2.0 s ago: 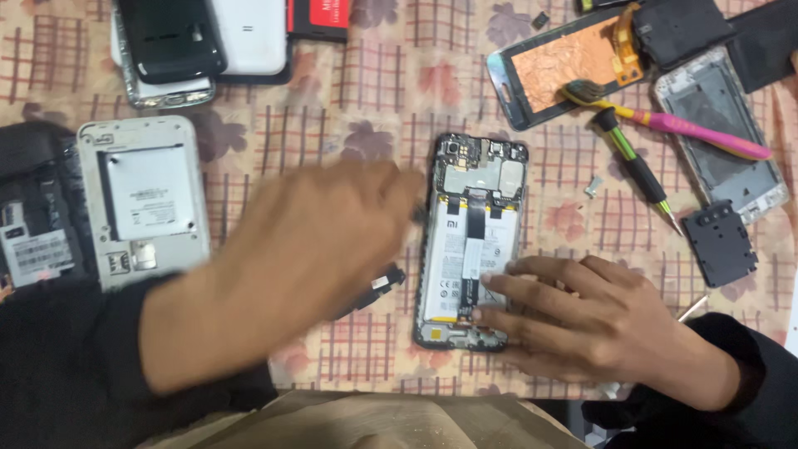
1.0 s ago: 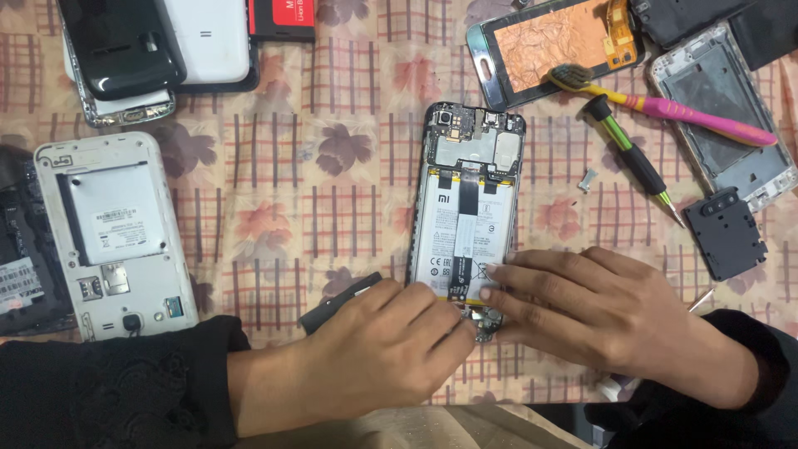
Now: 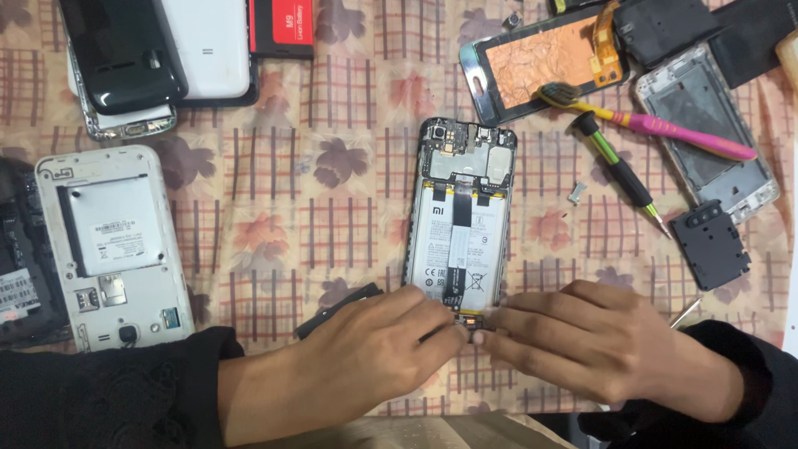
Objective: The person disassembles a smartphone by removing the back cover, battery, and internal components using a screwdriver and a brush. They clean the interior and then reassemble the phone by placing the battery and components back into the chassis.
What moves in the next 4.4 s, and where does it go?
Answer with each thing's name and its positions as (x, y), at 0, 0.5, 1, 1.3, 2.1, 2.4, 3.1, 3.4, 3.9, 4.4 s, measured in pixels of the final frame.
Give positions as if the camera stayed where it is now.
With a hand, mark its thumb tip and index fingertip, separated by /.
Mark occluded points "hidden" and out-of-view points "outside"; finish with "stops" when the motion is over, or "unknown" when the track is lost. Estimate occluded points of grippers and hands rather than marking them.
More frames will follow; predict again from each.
small charging-port circuit board: (469, 326) (468, 338) (469, 337) (467, 333) (464, 331) (465, 330) (471, 331) (474, 340) stops
left hand: (429, 357)/(459, 334) (429, 375)/(442, 365) (411, 364)/(435, 340) (431, 370)/(432, 342) (433, 361)/(426, 347) (432, 359)/(430, 348) (429, 353)/(445, 336) (431, 364)/(442, 349) (437, 376)/(428, 367) (429, 373)/(418, 365)
right hand: (516, 352)/(487, 328) (525, 337)/(487, 310) (521, 344)/(492, 328) (522, 348)/(490, 331) (514, 341)/(491, 328) (516, 341)/(492, 326) (520, 346)/(489, 331) (517, 351)/(494, 335) (516, 355)/(508, 334) (522, 381)/(514, 347)

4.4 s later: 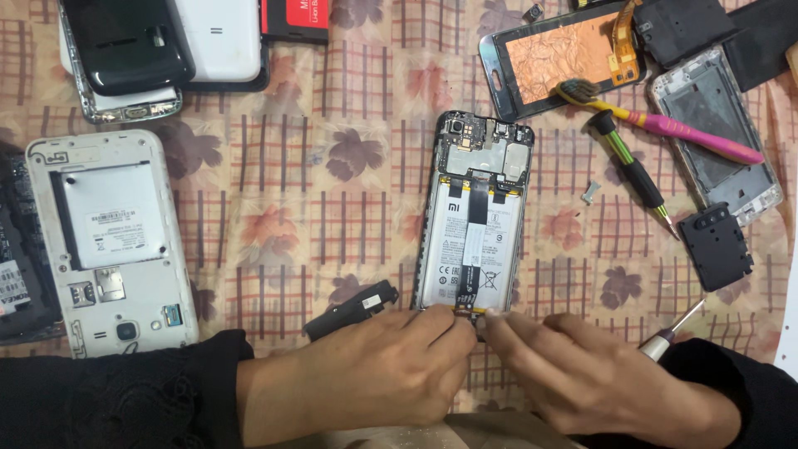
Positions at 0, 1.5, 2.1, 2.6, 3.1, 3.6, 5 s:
black speaker cover with white sticker: (352, 311) (352, 311) (352, 311) (352, 311) (394, 314) (482, 317) (491, 307)
green and black screwdriver: (632, 168) (632, 168) (632, 168) (625, 168) (724, 154) (724, 169) (713, 187)
left hand: (429, 363)/(418, 355) (429, 339)/(465, 312) (433, 336)/(427, 327) (357, 244)/(333, 238) (325, 333)/(361, 302) (408, 340)/(434, 312) (423, 326)/(437, 303)
right hand: (520, 372)/(513, 339) (538, 326)/(511, 283) (544, 297)/(520, 282) (621, 194)/(633, 140) (698, 180)/(737, 154) (680, 179)/(724, 158) (663, 205)/outside

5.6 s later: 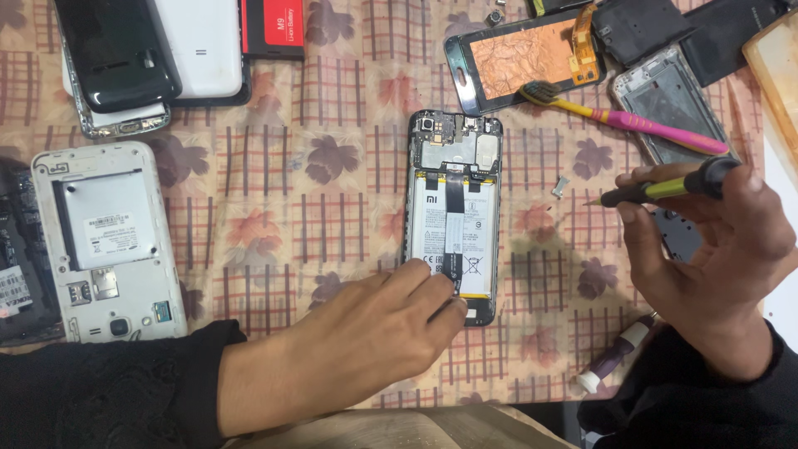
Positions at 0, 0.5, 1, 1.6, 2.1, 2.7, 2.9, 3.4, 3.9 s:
black speaker cover with white sticker: (473, 312) (469, 309) (466, 317) (446, 309) stops
green and black screwdriver: (665, 190) (661, 192) (666, 207) (677, 227) (670, 327) (671, 359) (664, 369) (647, 386) (626, 392)
left hand: (410, 333)/(442, 301) (406, 332)/(428, 313) (433, 330)/(458, 301) (368, 326)/(382, 316) (450, 331)/(436, 324) (479, 331)/(465, 319) (487, 333)/(469, 324) (488, 339)/(471, 328) (485, 343)/(476, 328)
right hand: (635, 209)/(740, 170) (634, 211)/(743, 176) (639, 215)/(705, 177) (650, 229)/(684, 207) (657, 323)/(666, 303) (677, 336)/(623, 326) (683, 375)/(632, 350) (693, 402)/(680, 381) (656, 379)/(676, 382)

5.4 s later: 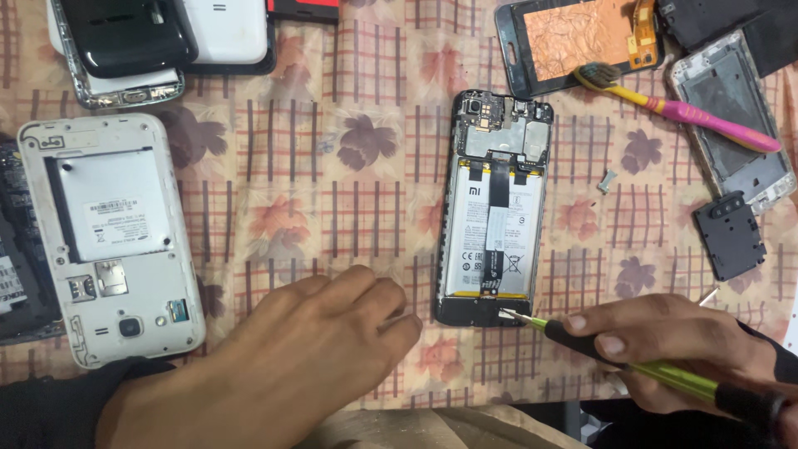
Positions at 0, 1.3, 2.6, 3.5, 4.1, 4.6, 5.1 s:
green and black screwdriver: (638, 362) (601, 373) (589, 350) (592, 355) (578, 355) (565, 362) (558, 375)
left hand: (332, 344)/(384, 316) (449, 353)/(477, 318) (438, 346)/(441, 324) (432, 357)/(424, 335) (434, 355)/(434, 331) (435, 348)/(425, 333) (455, 344)/(472, 311)
right hand: (622, 367)/(624, 344) (700, 447)/(599, 401) (649, 406)/(564, 352) (698, 374)/(574, 329) (660, 382)/(555, 339) (617, 413)/(530, 352) (622, 416)/(561, 334)

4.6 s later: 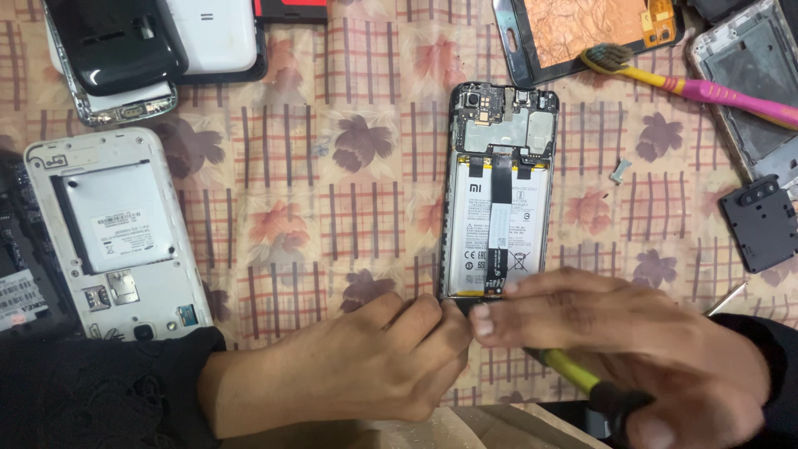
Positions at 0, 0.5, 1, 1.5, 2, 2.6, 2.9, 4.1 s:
green and black screwdriver: (561, 363) (553, 377) (591, 332) (651, 391) (641, 407) (603, 411) (640, 413) (568, 374)
left hand: (432, 348)/(422, 334) (450, 345)/(466, 311) (454, 349)/(466, 326) (466, 351)/(478, 295) (467, 347)/(474, 312) (477, 358)/(483, 318) (472, 345)/(481, 296) (459, 319)/(469, 285)
right hand: (615, 415)/(525, 353) (619, 419)/(555, 334) (531, 368)/(513, 304) (594, 402)/(614, 360) (598, 414)/(613, 375) (656, 423)/(640, 415) (615, 412)/(600, 392) (650, 401)/(552, 348)

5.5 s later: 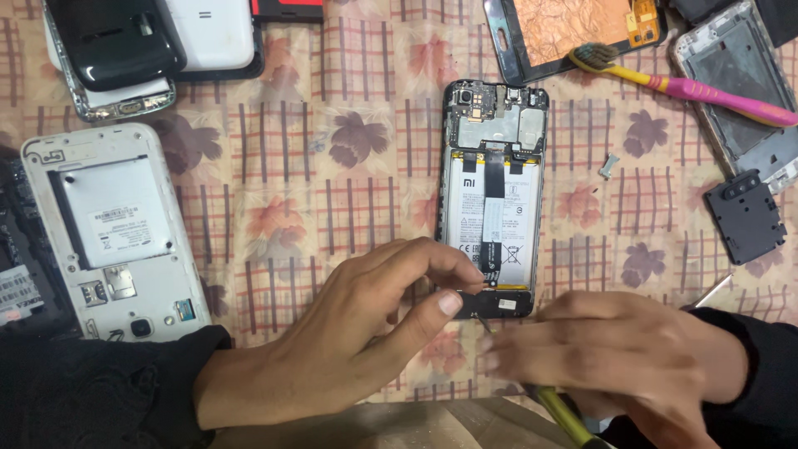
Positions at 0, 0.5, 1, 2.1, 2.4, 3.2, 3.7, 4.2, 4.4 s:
green and black screwdriver: (552, 404) (571, 356) (553, 392) (585, 351) (582, 355) (578, 391) (582, 391) (578, 395) (586, 388)
left hand: (451, 300)/(468, 279) (454, 299)/(470, 284) (443, 310)/(466, 285) (436, 314)/(455, 289) (434, 319)/(455, 295) (417, 411)/(435, 394) (400, 410)/(419, 393) (392, 411)/(411, 395) (385, 416)/(405, 398)
right hand: (703, 442)/(558, 372) (632, 376)/(531, 330) (576, 411)/(527, 340) (669, 365)/(558, 323) (664, 376)/(558, 333) (612, 414)/(614, 389) (577, 397)/(647, 410) (560, 374)/(559, 383) (628, 398)/(576, 372)

